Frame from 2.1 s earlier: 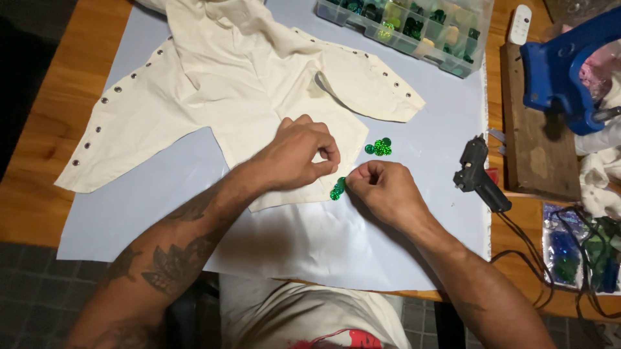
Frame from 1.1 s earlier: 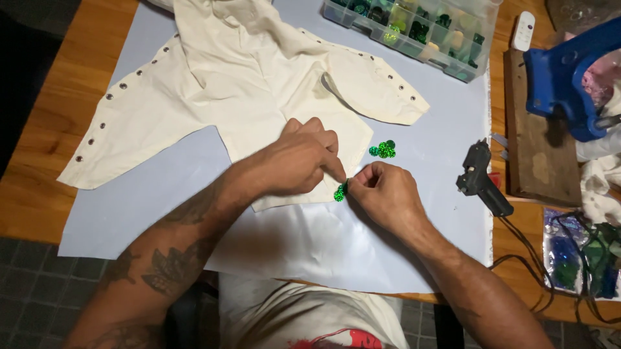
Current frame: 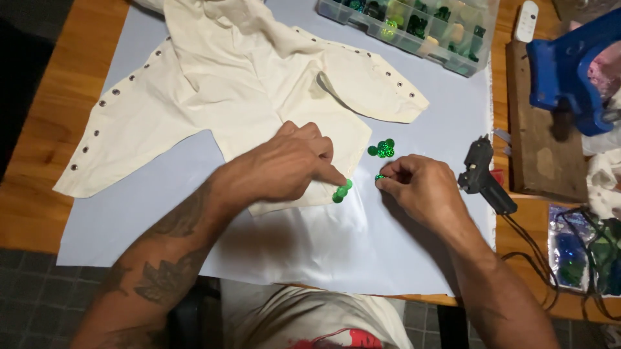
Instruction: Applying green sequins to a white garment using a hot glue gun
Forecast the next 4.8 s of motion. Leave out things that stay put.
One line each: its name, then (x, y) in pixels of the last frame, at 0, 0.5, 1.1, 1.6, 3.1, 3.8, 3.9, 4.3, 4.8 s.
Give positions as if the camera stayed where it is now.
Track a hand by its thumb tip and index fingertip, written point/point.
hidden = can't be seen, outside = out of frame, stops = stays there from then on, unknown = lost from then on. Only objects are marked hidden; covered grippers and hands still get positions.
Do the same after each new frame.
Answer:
green sequin: (379, 178) (356, 178) (353, 178) (358, 159) (347, 177) stops
left hand: (316, 168)/(338, 188) (311, 173)/(326, 184) (316, 174)/(332, 181) (356, 162)/(345, 166) (321, 173)/(336, 176) (343, 169)/(332, 174) (344, 172)/(334, 175) (348, 171)/(334, 173) (339, 168)/(333, 171)
right hand: (382, 186)/(387, 178) (366, 177)/(362, 178) (361, 175)/(361, 177) (362, 163)/(365, 161) (355, 181)/(359, 180) stops

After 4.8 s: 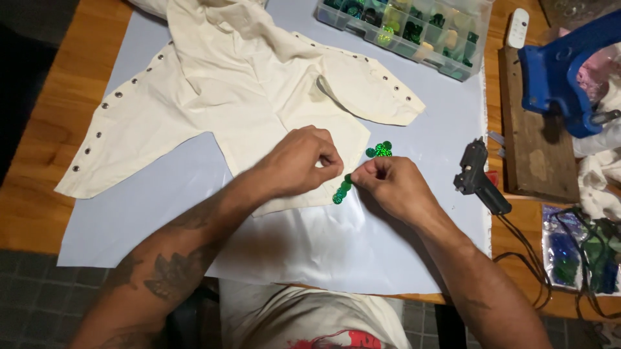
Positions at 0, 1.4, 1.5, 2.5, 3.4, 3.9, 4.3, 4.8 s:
green sequin: (371, 152) (371, 152) (371, 152) (372, 151) (375, 169) (377, 161) (369, 168) (354, 162)
left hand: (338, 170)/(333, 173) (322, 124)/(314, 136) (326, 138)/(321, 143) (337, 174)/(352, 153) (337, 160)/(329, 152) (341, 157)/(327, 153) (348, 159)/(336, 156) (350, 160)/(349, 160)
right hand: (355, 179)/(358, 183) (372, 175)/(367, 172) (367, 184)/(358, 174) (376, 160)/(375, 141) (375, 184)/(375, 170) (376, 166)/(374, 147) (369, 173)/(372, 164) (357, 169)/(367, 143)

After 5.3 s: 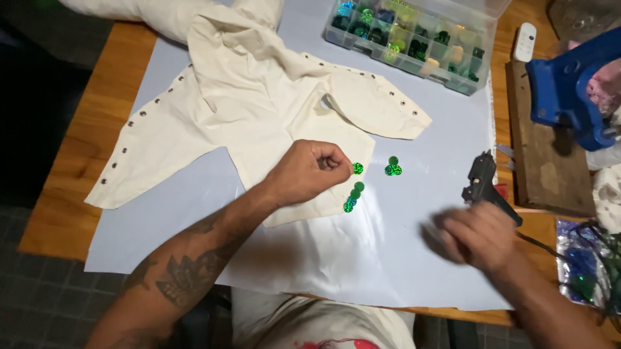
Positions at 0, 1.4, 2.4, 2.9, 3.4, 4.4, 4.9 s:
green sequin: (357, 168) (358, 180) stops
left hand: (347, 171)/(349, 177) (345, 180)/(348, 174) (341, 180)/(344, 178) stops
right hand: (445, 229)/(442, 227) (367, 181)/(368, 184) (365, 179)/(371, 183) (364, 180)/(371, 183) (365, 179)/(371, 184) (371, 195)/(359, 184) (398, 166)/(398, 153)

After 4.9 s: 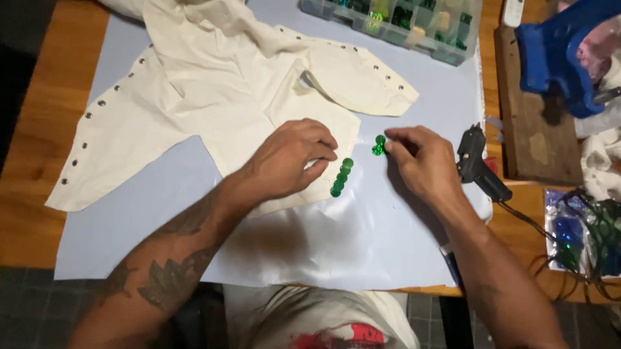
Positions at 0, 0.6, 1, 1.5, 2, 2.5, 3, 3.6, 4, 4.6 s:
green sequin: (377, 150) (376, 148) (353, 139) (357, 137) (357, 142) (349, 153) stops
left hand: (326, 164)/(331, 161) (349, 149)/(351, 142) (350, 140)/(347, 136) (347, 139)/(351, 140) (348, 146)/(352, 147) (321, 150)/(338, 154) (334, 153)/(342, 161) (336, 162)/(337, 161) (336, 152)/(341, 158) (335, 141)/(348, 135)
right hand: (388, 146)/(387, 132) (373, 138)/(371, 129) (364, 143)/(358, 138) (363, 138)/(363, 137) (363, 141)/(364, 144) (359, 156)/(360, 160) (359, 157)/(360, 161) (385, 152)/(387, 139) (383, 155)/(386, 145) (377, 140)/(373, 129)

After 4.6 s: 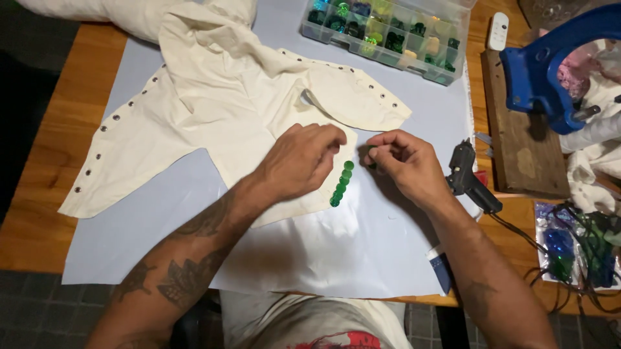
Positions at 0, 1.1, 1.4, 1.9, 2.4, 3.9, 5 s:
green sequin: (370, 152) (352, 154) (355, 155) (349, 158) stops
left hand: (331, 154)/(344, 149) (347, 156)/(329, 139) (343, 155)/(334, 143) (338, 150)/(340, 149) (323, 156)/(336, 150) (333, 164)/(338, 165) (338, 166)/(334, 164)
right hand: (371, 153)/(367, 143) (356, 155)/(359, 152) (364, 159)/(363, 157) (358, 158)/(358, 161) (359, 159)/(360, 163) (377, 168)/(381, 159) (368, 152)/(368, 148)

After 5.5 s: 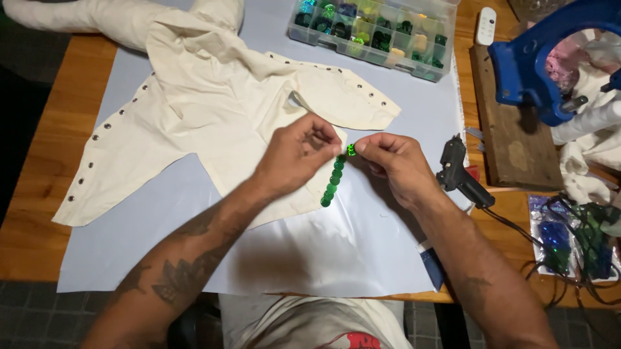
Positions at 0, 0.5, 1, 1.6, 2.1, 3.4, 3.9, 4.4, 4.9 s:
green sequin: (351, 149) (343, 154) (352, 135) (348, 145) (341, 150) stops
left hand: (337, 150)/(335, 135) (339, 147)/(331, 133) (342, 138)/(333, 122) (337, 134)/(338, 117) (327, 145)/(327, 143) (325, 156)/(334, 153) (326, 154)/(334, 156) (329, 152)/(335, 159) (319, 150)/(338, 156)
right hand: (356, 146)/(356, 148) (348, 153)/(346, 149) (358, 135)/(359, 133) (354, 144)/(352, 145) (348, 149)/(347, 151) (349, 155)/(353, 160) (348, 155)/(353, 156) (351, 152)/(355, 154) (495, 112)/(499, 107)

